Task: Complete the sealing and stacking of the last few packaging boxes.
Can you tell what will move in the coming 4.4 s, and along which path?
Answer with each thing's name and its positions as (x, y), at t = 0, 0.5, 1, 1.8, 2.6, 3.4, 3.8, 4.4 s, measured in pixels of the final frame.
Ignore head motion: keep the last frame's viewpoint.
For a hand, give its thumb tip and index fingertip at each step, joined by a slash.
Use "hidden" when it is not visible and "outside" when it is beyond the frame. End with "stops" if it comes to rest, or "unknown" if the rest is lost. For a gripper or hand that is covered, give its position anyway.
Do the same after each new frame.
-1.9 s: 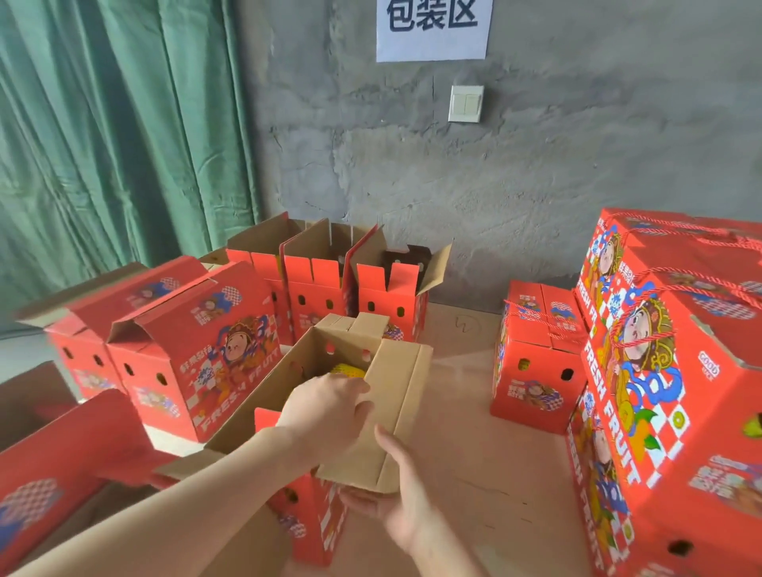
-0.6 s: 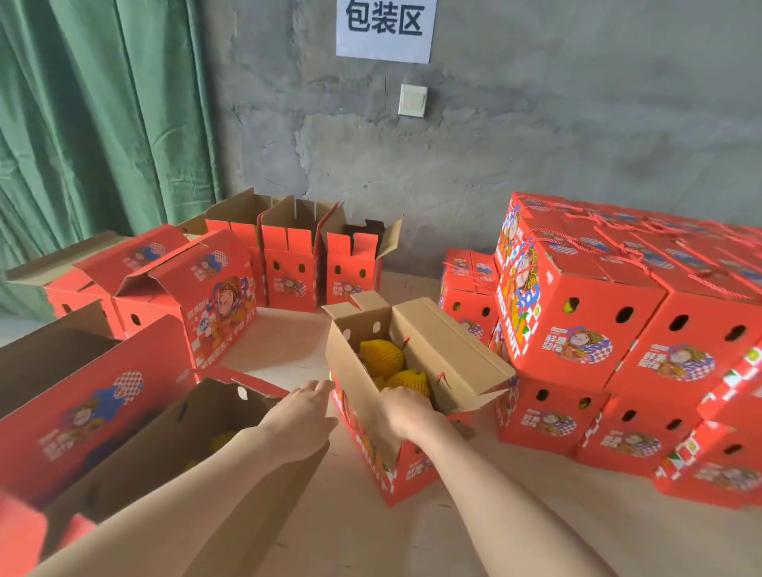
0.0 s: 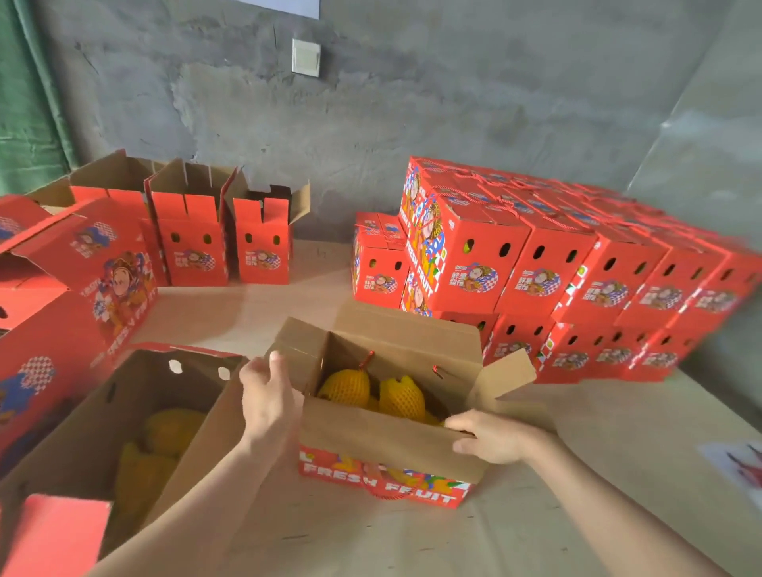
red fruit gift box with rope handles: (393, 422) (401, 444) (419, 470) (415, 478) (413, 485) (419, 482) stops
left hand: (274, 351)/(271, 358) (270, 427)/(273, 413) (332, 419)/(335, 393) (339, 433)/(335, 395) (323, 442)/(345, 421) unknown
right hand: (451, 441)/(458, 447) (479, 462)/(476, 486) (515, 409)/(494, 411) (490, 428)/(485, 395) (529, 472)/(483, 452) unknown

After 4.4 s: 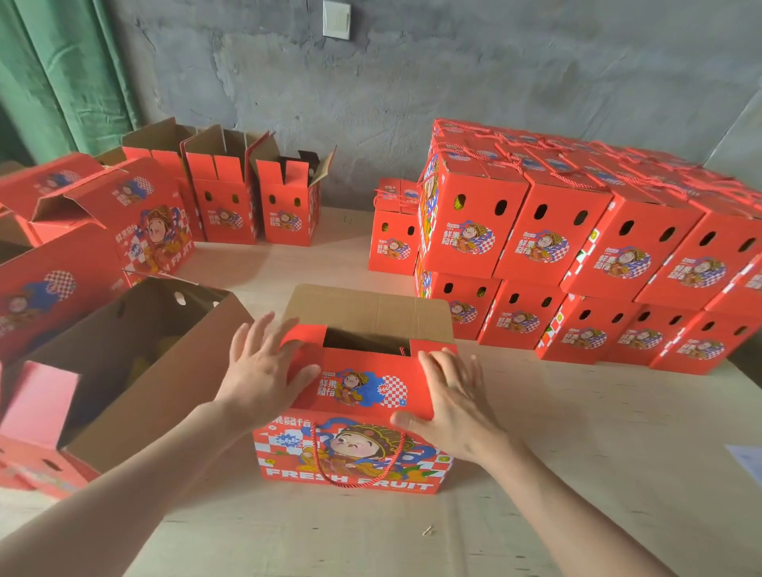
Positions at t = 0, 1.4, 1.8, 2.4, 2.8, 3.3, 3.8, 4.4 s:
left hand: (321, 362)/(306, 341) (370, 423)/(355, 354) (365, 417)/(356, 346) (344, 374)/(345, 334) (339, 378)/(326, 336) (325, 360)/(326, 331) (308, 343)/(263, 287) (298, 302)/(282, 331)
right hand: (396, 415)/(421, 346) (363, 428)/(385, 359) (363, 428)/(383, 365) (381, 421)/(386, 354) (401, 374)/(408, 344) (413, 364)/(419, 331) (417, 362)/(418, 345) (418, 376)/(418, 367)

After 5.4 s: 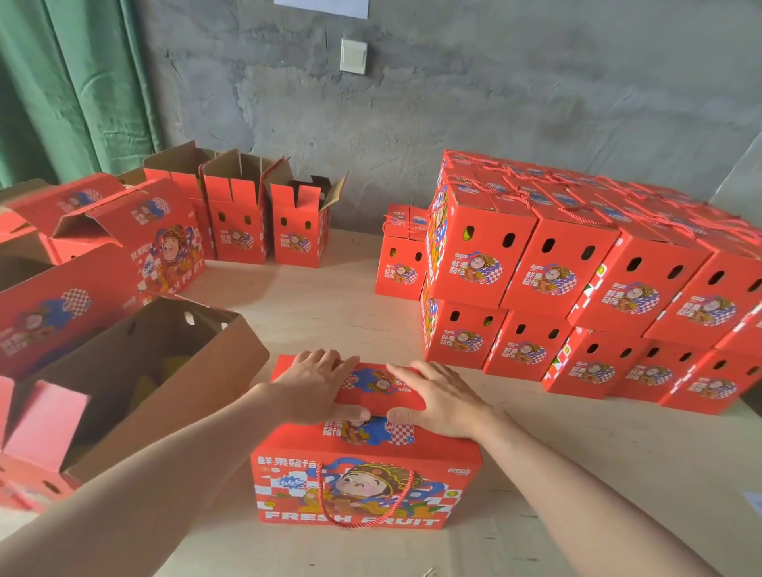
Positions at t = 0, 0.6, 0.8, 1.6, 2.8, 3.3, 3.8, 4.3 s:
left hand: (369, 412)/(359, 350) (368, 399)/(361, 351) (360, 400)/(364, 355) (338, 397)/(357, 358) (347, 393)/(355, 356) (378, 397)/(382, 353) (376, 400)/(383, 351) (377, 398)/(389, 351)
right hand: (389, 414)/(386, 361) (388, 403)/(378, 358) (389, 403)/(377, 357) (399, 401)/(382, 362) (399, 400)/(379, 365) (431, 401)/(409, 369) (447, 403)/(421, 372) (455, 406)/(428, 370)

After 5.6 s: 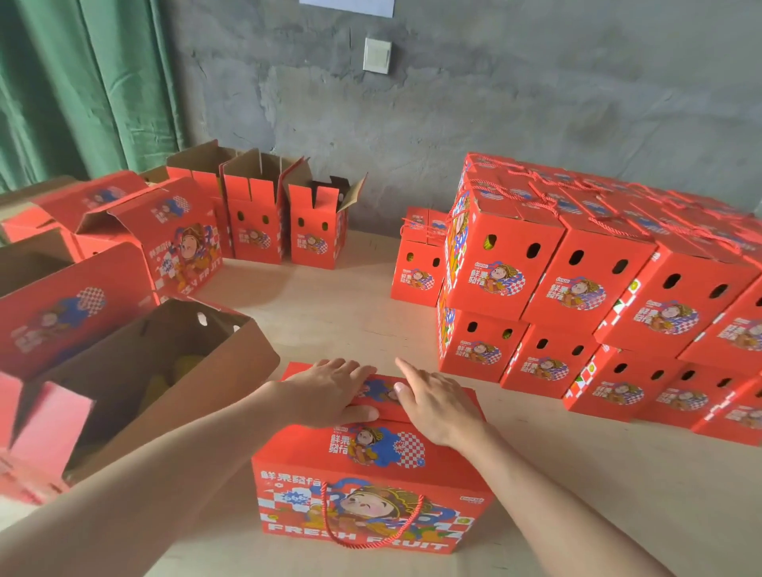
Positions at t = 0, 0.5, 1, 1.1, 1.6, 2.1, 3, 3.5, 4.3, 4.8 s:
red fruit gift box with rope handles: (371, 464) (369, 465) (367, 464) (367, 463) (368, 464) (374, 463) (386, 445) (385, 461) (384, 471) (383, 485)
left hand: (379, 411)/(378, 362) (353, 410)/(370, 362) (349, 398)/(367, 367) (346, 384)/(363, 363) (359, 394)/(356, 354) (354, 423)/(351, 378) (364, 368)/(377, 342) (379, 415)/(398, 388) (327, 430)/(331, 436) (390, 346)/(385, 367)
right hand: (399, 380)/(397, 357) (397, 382)/(393, 365) (395, 386)/(392, 367) (395, 386)/(392, 367) (383, 401)/(382, 362) (411, 445)/(400, 399) (403, 465)/(419, 420) (362, 464)/(392, 420) (430, 418)/(420, 422) (399, 364)/(387, 366)

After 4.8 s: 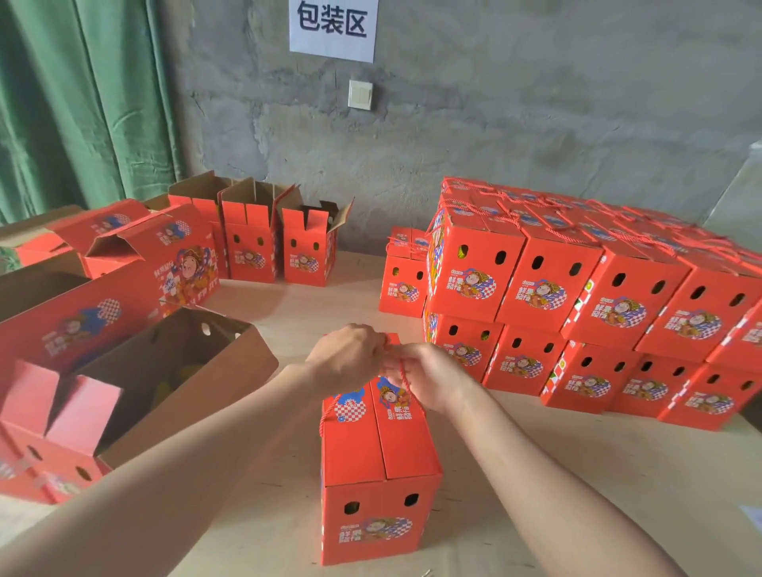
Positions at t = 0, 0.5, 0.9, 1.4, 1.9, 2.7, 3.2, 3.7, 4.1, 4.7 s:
red fruit gift box with rope handles: (375, 456) (374, 454) (378, 452) (382, 452) (378, 449) (377, 431) (365, 390) (374, 391) (377, 357) (398, 312)
left hand: (377, 337)/(374, 355) (413, 417)/(402, 369) (420, 431)/(407, 375) (386, 355)/(399, 357) (348, 328)/(345, 343) (350, 410)/(339, 358) (332, 378)/(336, 355) (347, 395)/(351, 368) (337, 362)/(353, 342) (354, 332)/(374, 304)
right hand: (386, 352)/(376, 353) (416, 328)/(410, 341) (467, 308)/(461, 321) (395, 317)/(401, 330) (365, 316)/(366, 320) (385, 276)/(381, 274) (377, 267)/(370, 264) (359, 366)/(373, 317) (362, 368)/(353, 333) (378, 310)/(378, 298)

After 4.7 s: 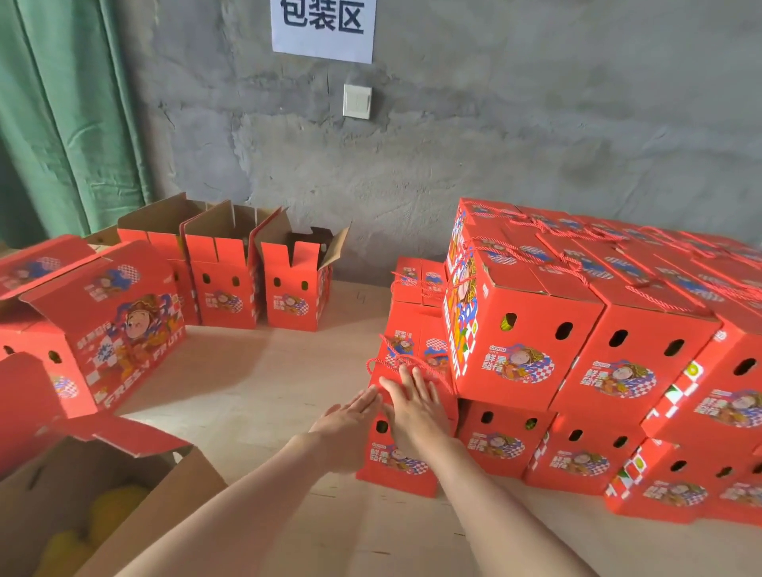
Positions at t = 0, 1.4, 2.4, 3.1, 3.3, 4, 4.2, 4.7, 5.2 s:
red fruit gift box with rope handles: (95, 518) (111, 565) outside outside outside outside outside outside outside
left hand: (350, 435)/(378, 387) outside outside/(201, 549) outside/(207, 569) outside (99, 575)/outside outside outside outside
right hand: (383, 396)/(383, 373) (100, 573)/(117, 547) outside outside outside outside outside outside outside

